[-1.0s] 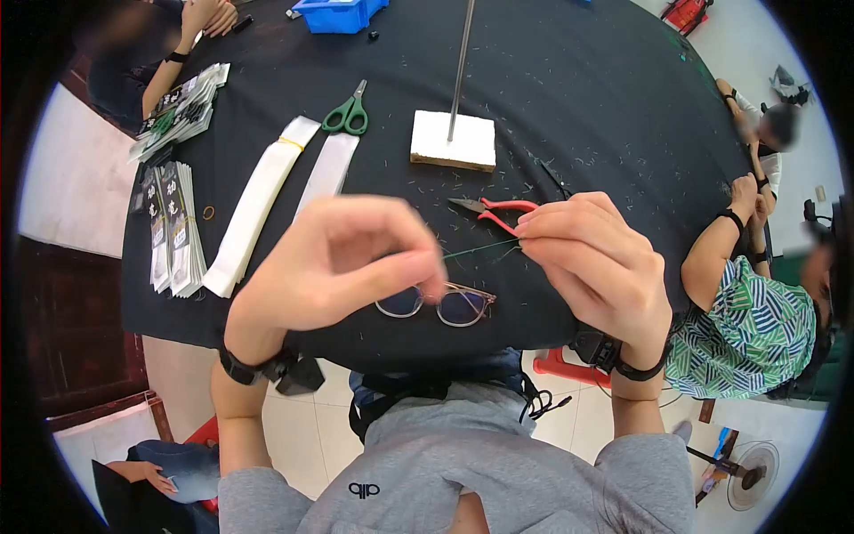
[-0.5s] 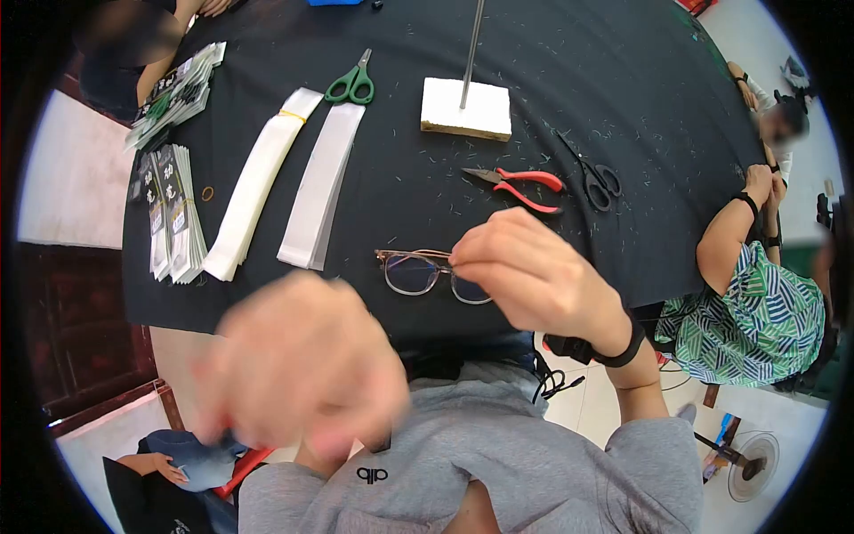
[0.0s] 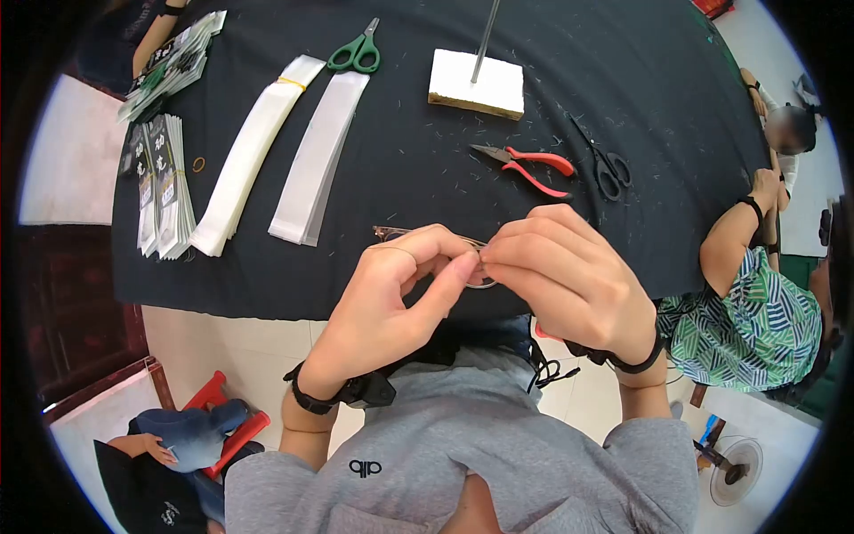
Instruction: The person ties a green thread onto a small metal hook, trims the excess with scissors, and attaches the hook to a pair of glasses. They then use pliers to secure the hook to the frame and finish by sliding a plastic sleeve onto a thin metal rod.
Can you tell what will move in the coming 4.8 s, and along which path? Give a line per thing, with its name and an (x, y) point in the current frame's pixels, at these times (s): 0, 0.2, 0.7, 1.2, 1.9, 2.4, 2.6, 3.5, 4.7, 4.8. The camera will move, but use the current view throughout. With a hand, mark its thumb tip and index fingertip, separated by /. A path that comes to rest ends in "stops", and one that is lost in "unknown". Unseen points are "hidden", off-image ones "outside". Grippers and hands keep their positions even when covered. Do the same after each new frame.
thin green thread: (400, 251) (403, 251) (389, 256) (390, 252) (386, 299) (400, 318) (407, 330) (393, 310) (407, 265) (407, 262)
small metal hook: hidden hidden (487, 255) (486, 251) (487, 244) (485, 246) (485, 247) (485, 246) (489, 283) (489, 281)
left hand: (467, 264)/(476, 266) (471, 272)/(480, 269) (475, 275)/(485, 265) (474, 270)/(485, 264) (467, 265)/(475, 247) (466, 271)/(477, 250) (463, 273)/(475, 247) (462, 265)/(470, 248) (475, 295)/(486, 285) (475, 293)/(484, 285)
right hand: (517, 303)/(511, 270) (521, 302)/(514, 268) (516, 280)/(511, 247) (513, 269)/(507, 239) (485, 260)/(500, 233) (488, 260)/(497, 235) (494, 261)/(497, 238) (479, 263)/(495, 235) (500, 290)/(504, 273) (500, 287)/(503, 272)

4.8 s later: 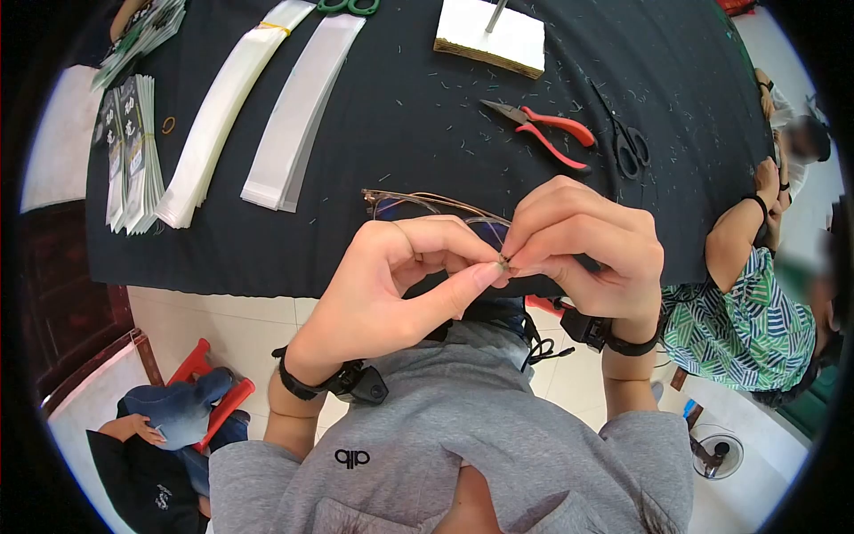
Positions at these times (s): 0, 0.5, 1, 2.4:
red-handled pliers: (538, 125) (538, 125) (536, 123) (518, 216)
thin green thread: (404, 236) (388, 235) (375, 239) (359, 235)
small metal hook: (506, 264) (506, 247) (487, 233) (466, 188)
left hand: (488, 278)/(498, 267) (485, 260)/(498, 252) (467, 254)/(480, 240) (450, 217)/(454, 200)
right hand: (519, 271)/(526, 256) (606, 178)/(610, 163) (555, 162)/(574, 148) (517, 254)/(539, 241)

